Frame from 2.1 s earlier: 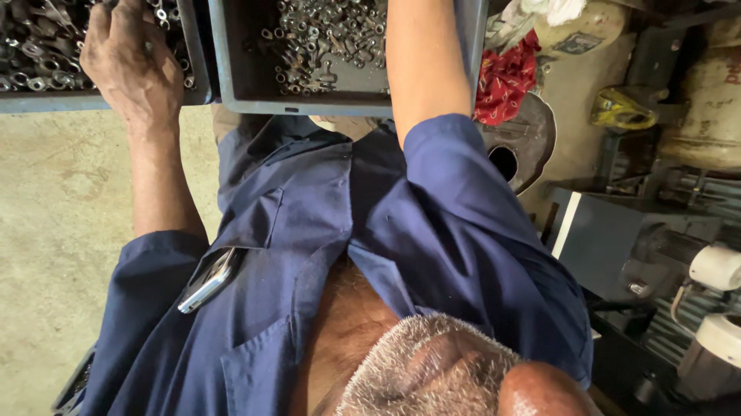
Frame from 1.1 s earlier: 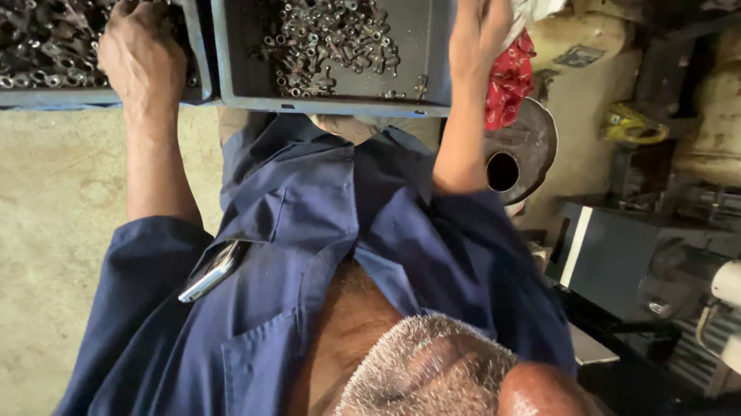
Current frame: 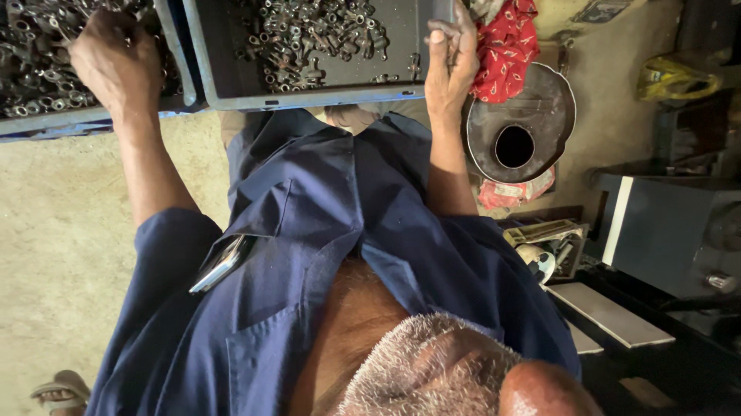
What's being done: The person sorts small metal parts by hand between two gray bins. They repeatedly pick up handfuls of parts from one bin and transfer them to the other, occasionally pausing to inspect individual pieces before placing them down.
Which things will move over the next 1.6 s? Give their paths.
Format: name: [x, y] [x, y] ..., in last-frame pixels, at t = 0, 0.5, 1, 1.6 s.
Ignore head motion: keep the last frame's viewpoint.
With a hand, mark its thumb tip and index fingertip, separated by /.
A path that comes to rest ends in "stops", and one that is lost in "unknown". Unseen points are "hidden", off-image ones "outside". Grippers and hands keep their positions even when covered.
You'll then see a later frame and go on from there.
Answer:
thin metal rod tool: hidden [211, 35] [302, 19] [263, 18]
small dark metal rocker arm: [447, 35] [374, 32] [321, 56] [333, 56]
left hand: [133, 36]/[131, 25] [175, 50]/[182, 40] [300, 51]/[304, 40] [267, 49]/[271, 35]
right hand: [438, 35]/[449, 11] [360, 37]/[358, 16] [325, 73]/[323, 47] [341, 73]/[340, 41]

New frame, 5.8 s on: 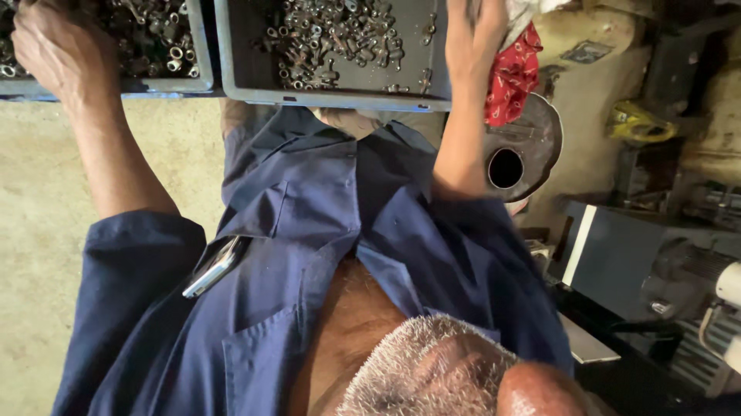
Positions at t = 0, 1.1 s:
left hand: [69, 7]/[62, 12] [75, 1]/outside

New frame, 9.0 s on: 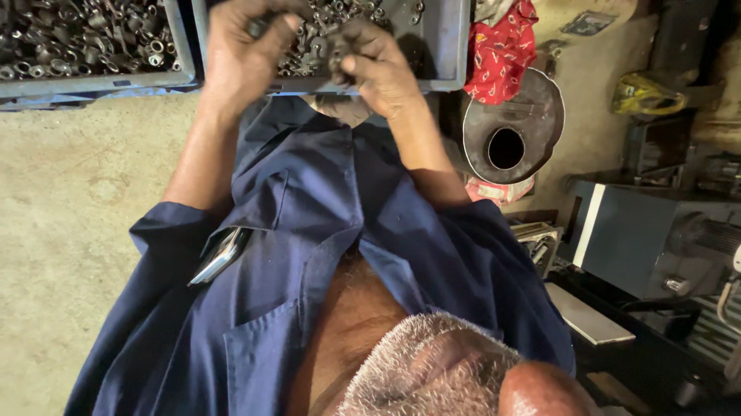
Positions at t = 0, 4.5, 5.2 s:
left hand: [293, 20]/[298, 11] [53, 17]/[48, 10] unknown

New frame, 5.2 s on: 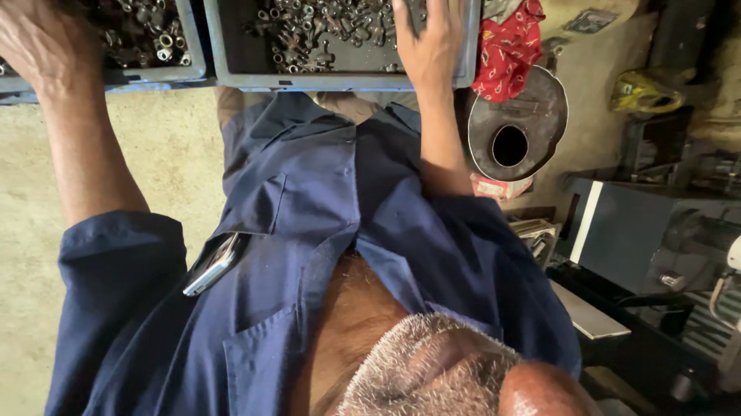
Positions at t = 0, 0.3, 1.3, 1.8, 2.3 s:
small dark metal rocker arm: hidden hidden hidden [374, 21] [332, 41]
right hand: [403, 3]/outside [443, 21]/[446, 1] [430, 28]/outside [361, 34]/[364, 1] [340, 39]/[334, 15]

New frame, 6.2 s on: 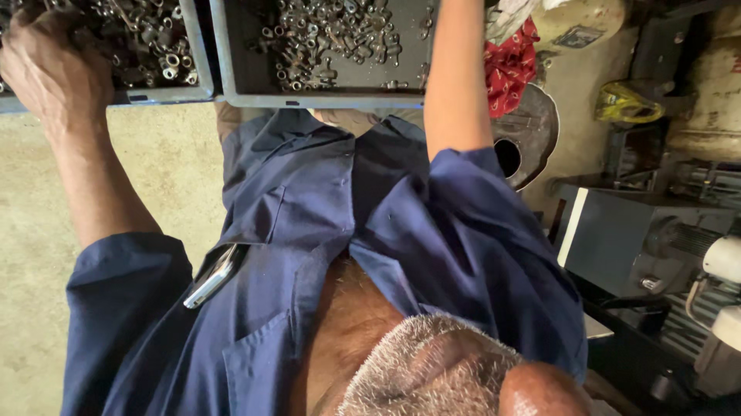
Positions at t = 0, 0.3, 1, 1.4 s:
left hand: [70, 45]/[71, 25] [53, 36]/[62, 25] [72, 21]/[32, 8] [25, 15]/[22, 4]

